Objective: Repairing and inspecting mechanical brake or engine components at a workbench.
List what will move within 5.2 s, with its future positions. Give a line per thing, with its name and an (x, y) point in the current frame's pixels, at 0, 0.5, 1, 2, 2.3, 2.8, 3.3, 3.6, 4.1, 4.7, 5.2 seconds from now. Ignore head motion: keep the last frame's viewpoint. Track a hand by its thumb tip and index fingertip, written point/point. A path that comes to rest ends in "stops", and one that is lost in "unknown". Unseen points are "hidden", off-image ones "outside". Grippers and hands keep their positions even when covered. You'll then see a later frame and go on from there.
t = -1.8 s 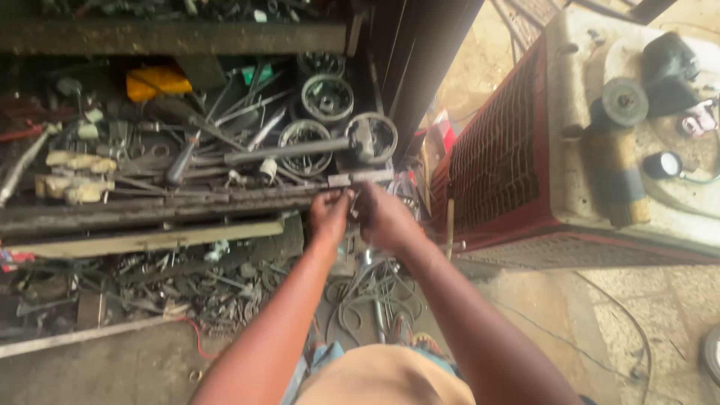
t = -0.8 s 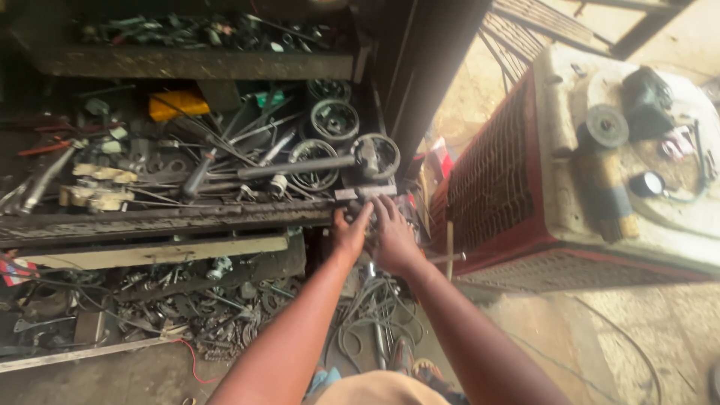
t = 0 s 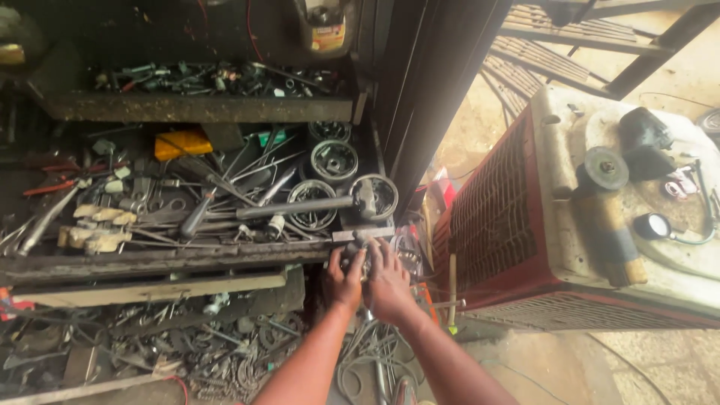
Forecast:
cast metal engine part with round bores: (359, 258) (357, 255) (357, 250) (380, 258) (386, 334) (415, 313) (377, 303) (368, 231) (363, 230) (368, 233) (375, 230)
left hand: (362, 252)/(354, 252) (359, 251)/(351, 246) (362, 253)/(345, 243) (278, 288)/(289, 291) unknown
right hand: (370, 291)/(374, 239) (364, 286)/(373, 238) (366, 281)/(374, 233) (386, 295)/(396, 244) (467, 296)/(437, 278) (462, 355)/(435, 319) (455, 283)/(444, 253) (378, 248)/(373, 217) (373, 254)/(388, 215) (374, 258)/(389, 223) (388, 256)/(396, 227)

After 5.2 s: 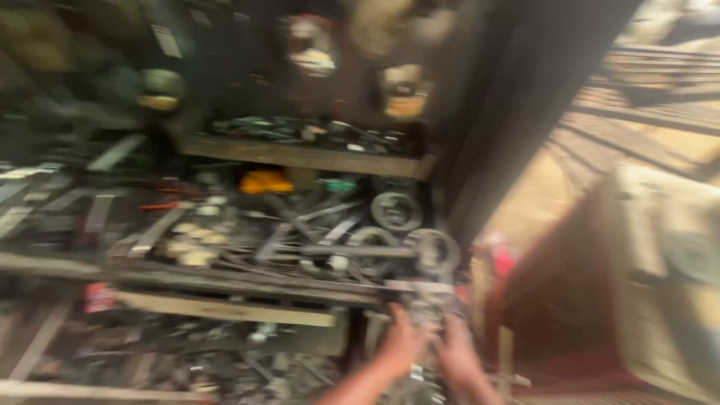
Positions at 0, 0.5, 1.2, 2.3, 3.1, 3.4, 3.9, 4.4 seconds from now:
left hand: (430, 328)/(390, 303) (429, 326)/(395, 300) (433, 320)/(403, 295) (429, 319)/(401, 299) (429, 318)/(403, 300) (428, 318)/(403, 300) (424, 318)/(399, 297) (426, 316)/(400, 294)
right hand: (435, 341)/(448, 311) (431, 333)/(451, 305) (434, 325)/(452, 297) (432, 337)/(445, 305) (432, 337)/(447, 305) (432, 338)/(444, 305) (427, 335)/(456, 304) (426, 334)/(446, 312)

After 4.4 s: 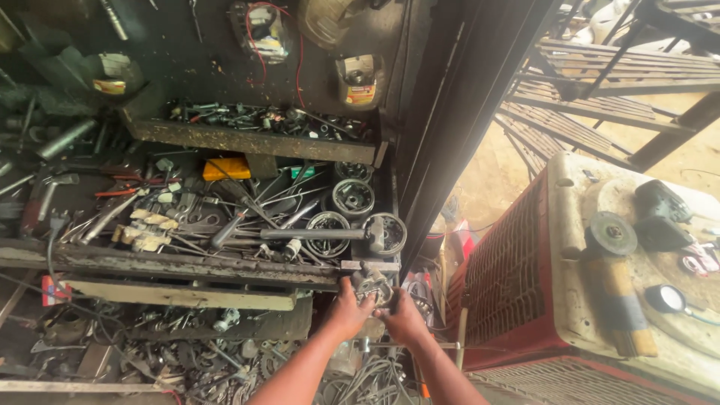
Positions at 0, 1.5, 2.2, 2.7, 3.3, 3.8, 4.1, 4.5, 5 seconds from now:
steel vise handle bar: (439, 345) (439, 345) (439, 345) (439, 345) (439, 345) (439, 345) (439, 345) (414, 348) (389, 348)
left hand: (373, 297)/(349, 278) (370, 298)/(341, 274) (365, 303)/(337, 278) (367, 296)/(338, 268) (380, 307)/(349, 279) (397, 298)/(367, 286) (388, 297)/(366, 280) (384, 299)/(375, 296) (380, 296)/(371, 287)

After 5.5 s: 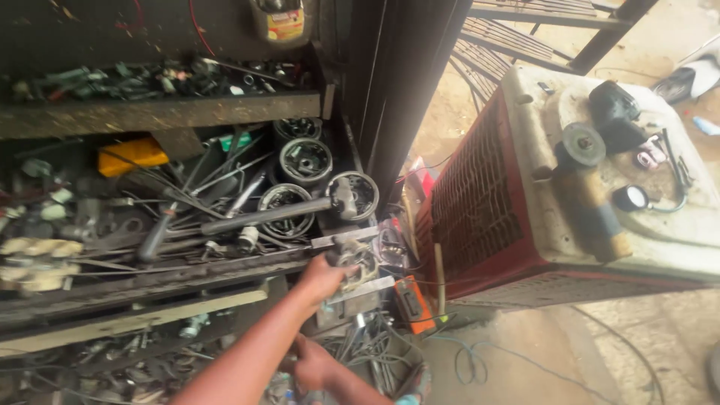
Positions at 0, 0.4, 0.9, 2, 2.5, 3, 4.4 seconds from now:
cast metal engine part with round bores: (356, 259) (353, 271) (360, 268) (359, 272) (359, 278) (359, 281) (370, 287)
steel vise handle bar: (326, 337) (380, 325) (406, 313) (382, 327) (388, 328) (396, 329) (321, 352)
left hand: (357, 270)/(354, 265) (350, 264)/(356, 267) (356, 259)/(364, 274) (347, 272)/(355, 275) (353, 276)/(357, 282) (351, 278)/(358, 283) (363, 285)/(366, 278)
right hand: (280, 371)/(274, 340) (361, 327)/(381, 304) (416, 322)/(442, 293) (384, 343)/(392, 316) unknown

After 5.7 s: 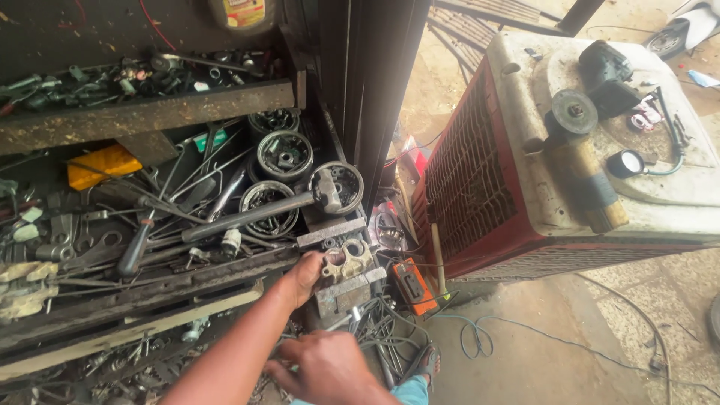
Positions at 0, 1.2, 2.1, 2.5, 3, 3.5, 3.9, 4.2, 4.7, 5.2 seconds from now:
cast metal engine part with round bores: (348, 260) (341, 245) (342, 256) (342, 290) stops
steel vise handle bar: (333, 327) (337, 330) (305, 335) (316, 348) (345, 341) (358, 346) (369, 350) stops
metal-handled hammer: (274, 208) (274, 208) (274, 208) (274, 208) (274, 208) (274, 208) (261, 253) (275, 229) (289, 228) (458, 247)
left hand: (340, 254)/(349, 261) (332, 246)/(343, 242) (320, 262)/(328, 263) (295, 295)/(296, 287) (346, 339)/(337, 369) (412, 334)/(400, 354) (431, 319)/(428, 328) (375, 291)/(364, 286) (355, 272)/(345, 273) (361, 291)/(335, 282)
right hand: (276, 371)/(293, 362) (300, 331)/(312, 317) (298, 327)/(294, 333) (320, 349)/(306, 348) (389, 312)/(395, 297) (389, 284)/(386, 263) (321, 243)/(322, 209) (321, 227)/(313, 209) (342, 224)/(343, 204) (474, 234)/(487, 203)

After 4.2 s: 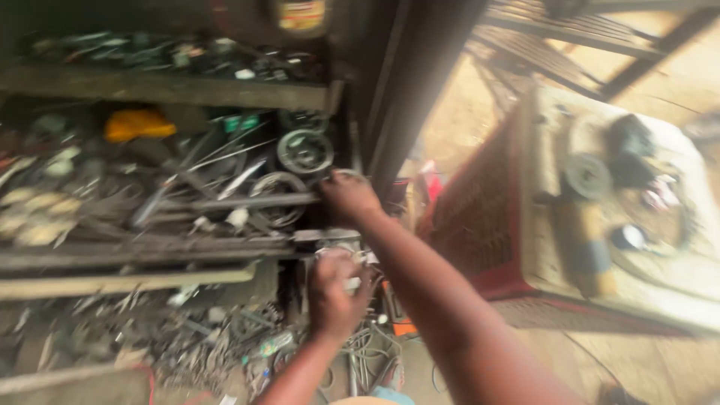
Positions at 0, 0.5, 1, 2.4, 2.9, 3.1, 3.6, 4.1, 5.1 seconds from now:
metal-handled hammer: (287, 199) (306, 197) (446, 239) (357, 214) (367, 207) (355, 200) (371, 203) (393, 207) (441, 125)
left hand: (364, 272)/(355, 264) (350, 253)/(340, 251) (350, 273)/(329, 258) (359, 270)/(340, 262) (364, 266)/(337, 261) (365, 272)/(336, 268) (364, 258)/(335, 254) stops
right hand: (328, 208)/(325, 190) (351, 204)/(356, 189) (463, 232)/(479, 209) (351, 177)/(343, 155) (359, 176)/(360, 154) (356, 172)/(359, 151) (368, 167)/(367, 157) (404, 168)/(406, 162) (479, 119)/(489, 117)

